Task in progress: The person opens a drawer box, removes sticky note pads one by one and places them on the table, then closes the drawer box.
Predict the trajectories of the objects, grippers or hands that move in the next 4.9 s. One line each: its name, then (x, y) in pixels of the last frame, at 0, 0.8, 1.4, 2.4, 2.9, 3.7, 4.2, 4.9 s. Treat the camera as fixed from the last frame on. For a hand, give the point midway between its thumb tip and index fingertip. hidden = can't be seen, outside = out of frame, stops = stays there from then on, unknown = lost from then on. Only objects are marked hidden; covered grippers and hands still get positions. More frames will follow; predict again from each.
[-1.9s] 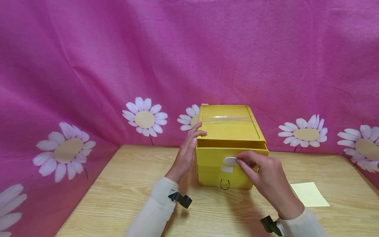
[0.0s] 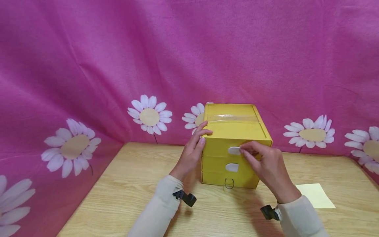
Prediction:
right hand: (241, 150) (241, 149) (244, 154) (239, 164) (237, 165) (237, 166) stops

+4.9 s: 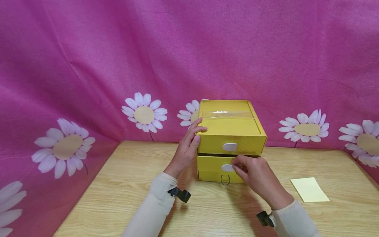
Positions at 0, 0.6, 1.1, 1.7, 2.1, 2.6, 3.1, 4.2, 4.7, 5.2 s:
yellow drawer with white tab: (227, 165) (228, 167) (228, 168) (228, 169) (228, 171) (228, 173) (228, 174) (228, 178) stops
right hand: (234, 165) (234, 168) (234, 171) (235, 175) (236, 178) (236, 181) (238, 184) (238, 191) (238, 194) (238, 195)

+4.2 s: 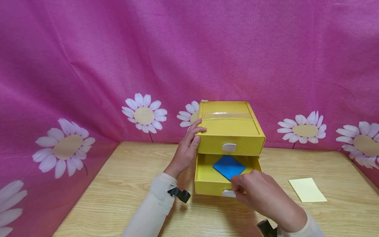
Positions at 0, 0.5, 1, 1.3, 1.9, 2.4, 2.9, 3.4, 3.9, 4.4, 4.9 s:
yellow drawer with white tab: (227, 178) (228, 179) (227, 180) (228, 181) (228, 183) stops
right hand: (237, 191) (237, 193) (238, 195) (237, 197) (242, 199) (239, 201) (239, 202) (242, 202) (239, 203) (232, 184) (230, 172)

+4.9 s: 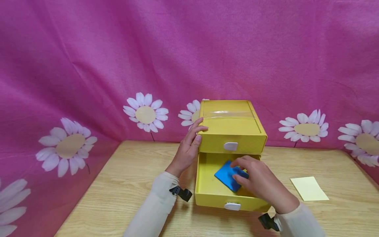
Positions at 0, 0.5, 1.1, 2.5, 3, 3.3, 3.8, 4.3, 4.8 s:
right hand: (231, 170) (228, 176) (228, 179) (229, 179) (229, 179) (229, 179) (229, 180) (229, 179) (229, 173)

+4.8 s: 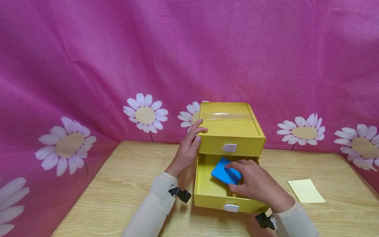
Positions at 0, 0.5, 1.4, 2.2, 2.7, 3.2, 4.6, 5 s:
blue sticky note pad: (227, 172) (229, 171) (242, 172) (254, 173) (261, 172) (266, 172) (271, 169) (269, 169)
right hand: (228, 175) (230, 173) (243, 175) (253, 176) (260, 175) (264, 175) (269, 171) (267, 172)

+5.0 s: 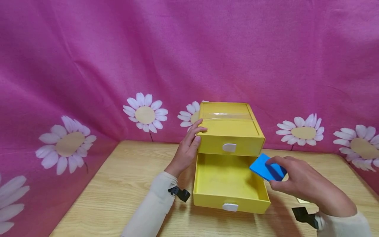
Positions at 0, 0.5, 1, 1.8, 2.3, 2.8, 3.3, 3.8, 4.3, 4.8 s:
blue sticky note pad: (268, 169) (274, 166) (278, 167) (281, 169) (282, 170) (282, 172) (281, 174) (278, 177) (278, 182) (279, 183)
right hand: (266, 172) (271, 168) (276, 166) (281, 172) (282, 172) (282, 174) (282, 176) (280, 178) (279, 183) (279, 186)

